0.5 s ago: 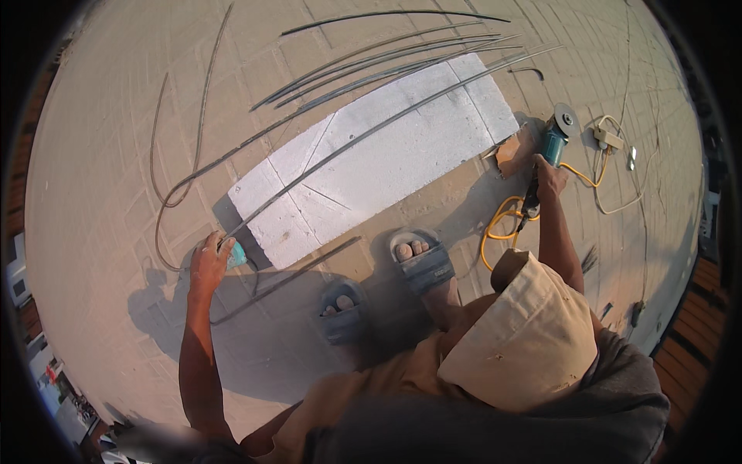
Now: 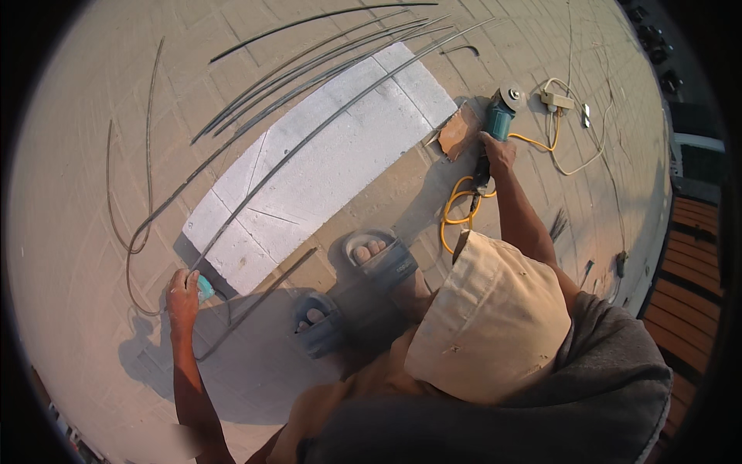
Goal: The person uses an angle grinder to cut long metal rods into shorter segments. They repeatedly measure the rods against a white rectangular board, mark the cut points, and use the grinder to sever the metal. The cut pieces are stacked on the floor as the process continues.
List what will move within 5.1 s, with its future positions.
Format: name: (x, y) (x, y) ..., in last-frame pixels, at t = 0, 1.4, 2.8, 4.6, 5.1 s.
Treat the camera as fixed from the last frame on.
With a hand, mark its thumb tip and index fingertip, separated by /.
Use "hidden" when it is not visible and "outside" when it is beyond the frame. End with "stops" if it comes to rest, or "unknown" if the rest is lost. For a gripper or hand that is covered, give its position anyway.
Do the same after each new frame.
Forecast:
teal angle grinder: (496, 128) (495, 145) stops
long bent metal rod: (212, 245) (152, 229) (122, 300) hidden (77, 321)
left hand: (194, 273)/(190, 278) (138, 255)/(134, 263) (119, 308)/(119, 307) unknown
right hand: (481, 135)/(490, 145) (391, 42)/(403, 35) (371, 2)/outside unknown

